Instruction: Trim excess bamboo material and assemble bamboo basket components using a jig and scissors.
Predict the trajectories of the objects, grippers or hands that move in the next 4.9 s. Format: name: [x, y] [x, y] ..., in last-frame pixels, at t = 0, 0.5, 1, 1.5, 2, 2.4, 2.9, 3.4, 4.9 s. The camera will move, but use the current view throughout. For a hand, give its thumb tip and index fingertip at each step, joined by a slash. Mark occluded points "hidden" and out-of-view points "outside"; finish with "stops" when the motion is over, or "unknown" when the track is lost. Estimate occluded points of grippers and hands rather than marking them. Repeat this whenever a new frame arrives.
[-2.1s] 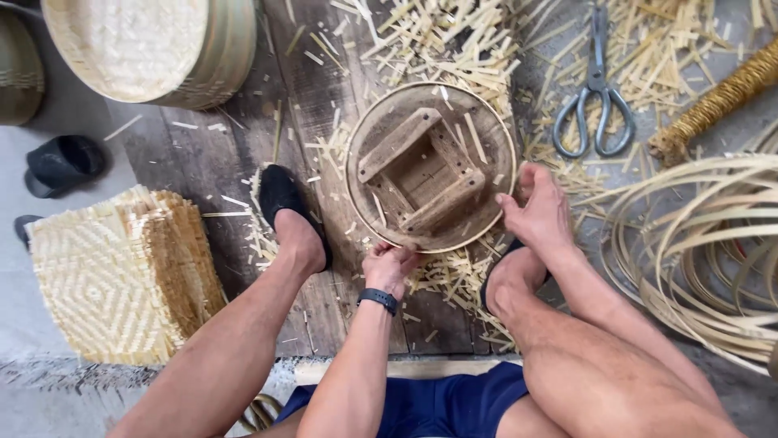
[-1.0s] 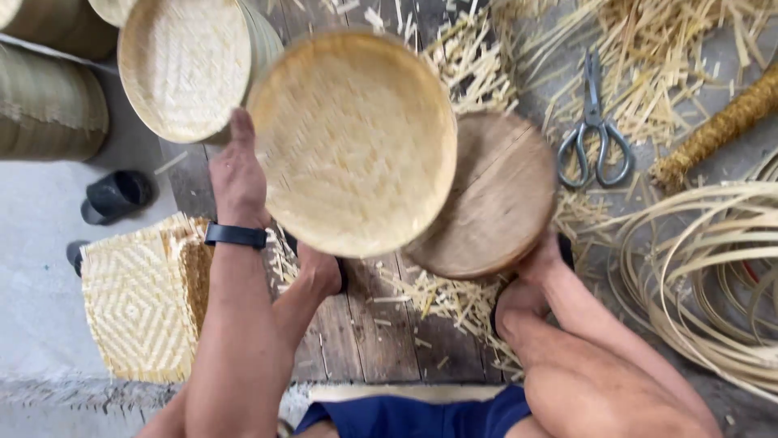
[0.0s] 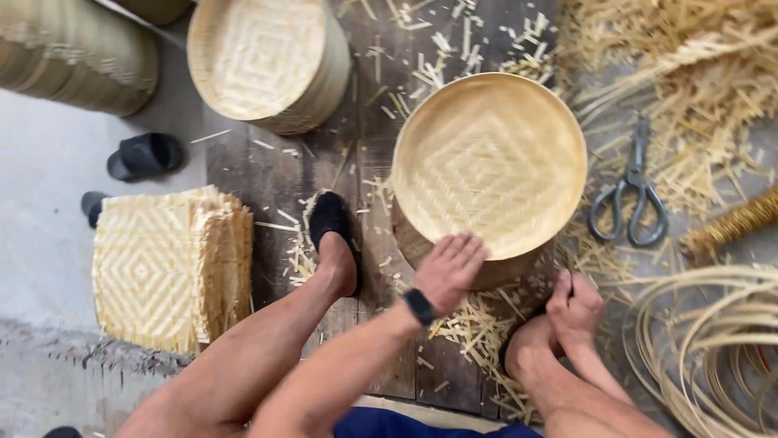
round woven bamboo tray: [490, 167] [245, 34] [255, 48] [280, 60] stops
woven bamboo mat: [146, 270] [146, 270] [146, 270] [141, 273] [139, 260] [175, 233] [335, 141] [473, 202] [457, 194]
left hand: [458, 265]/[483, 242] [271, 120]/[276, 93] [279, 120]/[279, 97] [221, 267]/[182, 261] [193, 259]/[183, 259] [230, 223]/[234, 230] [344, 234]/[355, 221] [402, 202]/[378, 192] [394, 205]/[382, 202]
right hand: [562, 271]/[559, 279] [555, 269]/[550, 272] [558, 268]/[557, 275] [562, 261]/[560, 269] [570, 261]/[567, 268] [570, 261]/[566, 266] [583, 239]/[563, 239] [548, 219]/[560, 213] [638, 249]/[672, 225]

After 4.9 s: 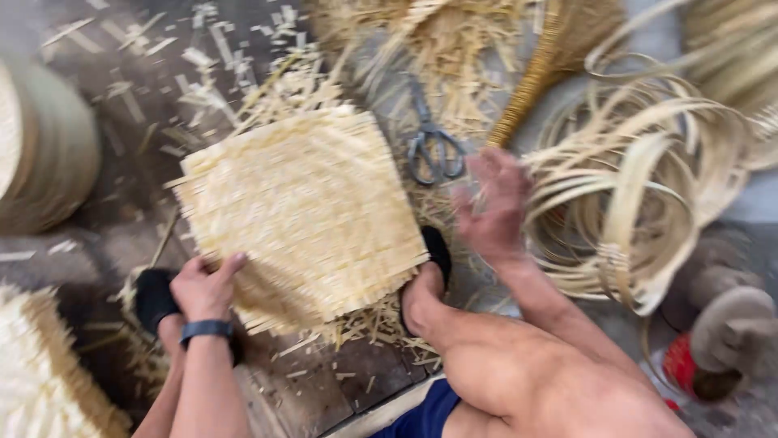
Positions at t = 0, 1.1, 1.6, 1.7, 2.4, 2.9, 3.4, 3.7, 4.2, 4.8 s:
woven bamboo mat: [304, 217] [293, 235] stops
thin bamboo hoop: hidden [665, 198] [311, 217] [310, 217] [253, 217] [366, 432] outside [233, 291] [295, 289] [230, 238]
left hand: [243, 258]/[227, 262] [250, 219]/[243, 204] [119, 238]/[184, 240] [127, 251]/[189, 249] [161, 312]/[167, 275] [210, 351]/[271, 405] [187, 373]/[264, 405] [71, 376]/[144, 346] [97, 264]/[138, 293] [47, 274]/[86, 310]
right hand: [462, 192]/[473, 164] outside/[750, 190] [436, 103]/[411, 109] [427, 102]/[404, 85] [406, 164]/[392, 114] [278, 391]/[296, 358] [269, 385]/[298, 364] [336, 196]/[324, 174] [387, 169]/[363, 159] [384, 176]/[357, 145]

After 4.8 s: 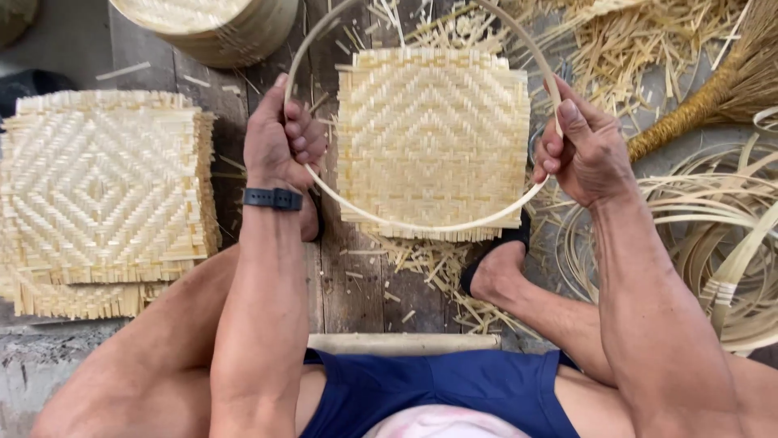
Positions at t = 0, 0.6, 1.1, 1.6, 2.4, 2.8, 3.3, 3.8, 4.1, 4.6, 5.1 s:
woven bamboo mat: [433, 142] [433, 142] [433, 142] [433, 142] [433, 124] [431, 124] [421, 140] [413, 152] [424, 148] [407, 166] [413, 151]
thin bamboo hoop: [423, 107] [430, 149] [429, 143] [430, 155] [437, 139] [430, 146] [419, 151] [412, 158] [424, 155] [406, 171] [413, 155]
left hand: [280, 76]/[291, 117] [351, 150]/[345, 134] [351, 149]/[345, 143] [354, 156]/[348, 153] [424, 76]/[415, 56] [422, 70]/[422, 69] [415, 71]/[408, 86] [403, 75]/[402, 86] [366, 69]/[358, 78] [334, 110]/[338, 139] [297, 118]/[301, 137]
right hand: [571, 105]/[553, 77] [501, 151]/[507, 134] [501, 148]/[507, 139] [502, 150]/[509, 141] [395, 221]/[395, 175] [416, 140]/[413, 116] [440, 61]/[443, 69] [459, 87]/[460, 117] [393, 48]/[399, 79] [395, 65]/[417, 82] [526, 156]/[528, 161]

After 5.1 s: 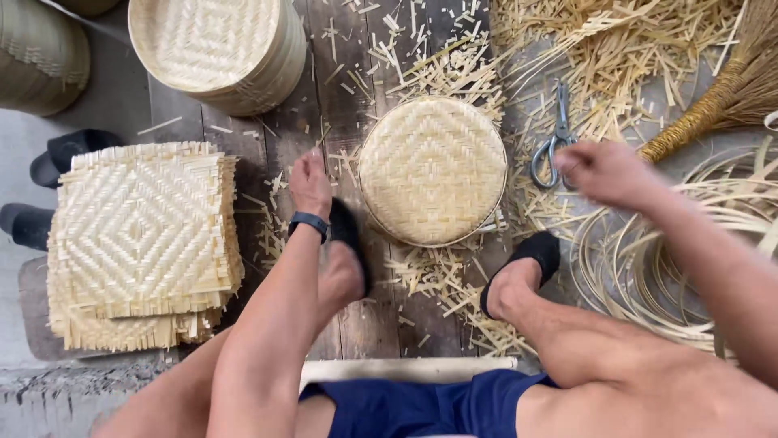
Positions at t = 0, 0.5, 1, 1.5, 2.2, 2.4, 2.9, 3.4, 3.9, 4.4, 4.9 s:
round wooden jig: hidden hidden [433, 170] [429, 179] [426, 179] [432, 178] [429, 178] [427, 183] stops
woven bamboo mat: [433, 169] [417, 157] [433, 170] [431, 179] [426, 179] [431, 179] [428, 181] [426, 185] stops
thin bamboo hoop: [433, 174] [418, 156] [432, 170] [429, 180] [425, 180] [430, 179] [428, 179] [426, 183] stops
large metal scissors: [562, 135] [562, 135] [562, 135] [547, 156] [510, 169] [496, 148] [496, 146] [505, 153] [509, 158] stops
left hand: [316, 152]/[323, 168] [324, 160]/[336, 159] [350, 144]/[352, 151] [464, 172]/[416, 143] [456, 206]/[445, 150] [459, 210]/[450, 153] [436, 221]/[455, 175] [467, 204]/[426, 167] [453, 223]/[433, 172] [437, 241]/[442, 187] [450, 213]/[430, 163]
right hand: [556, 162]/[560, 166] [510, 140]/[503, 160] [528, 161]/[514, 162] [536, 192]/[545, 188] [518, 186]/[529, 187] [500, 167]/[524, 161] [503, 167]/[525, 166] [513, 170]/[526, 168] [517, 175]/[527, 166] [521, 174]/[527, 167] [514, 177]/[532, 173]

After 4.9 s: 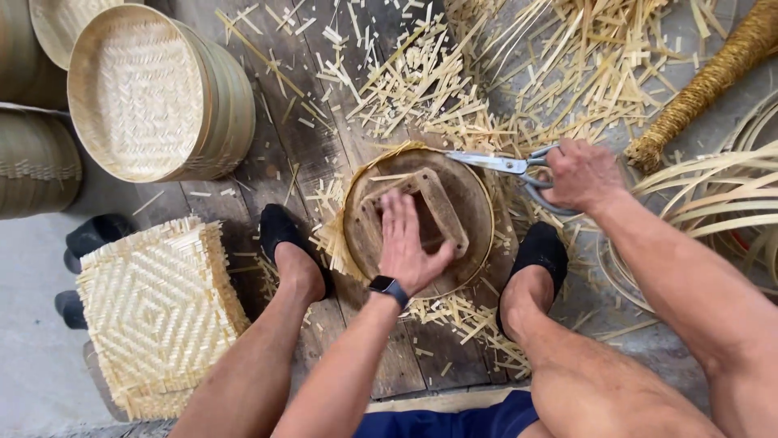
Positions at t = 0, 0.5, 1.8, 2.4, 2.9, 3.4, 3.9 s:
large metal scissors: [517, 167] [522, 162] [524, 160] [514, 159] [499, 155] [489, 152] [563, 120]
left hand: [451, 245]/[418, 192] [464, 245]/[435, 183] [473, 237]/[430, 198] [461, 264]/[442, 207] [441, 278]/[447, 221] [423, 289]/[447, 238] [434, 258]/[438, 236]
right hand: [534, 179]/[561, 167] [541, 171]/[557, 164] [546, 166]/[563, 166] [529, 173]/[555, 164] [521, 172]/[546, 154] [534, 163]/[541, 146] [550, 158]/[585, 155]

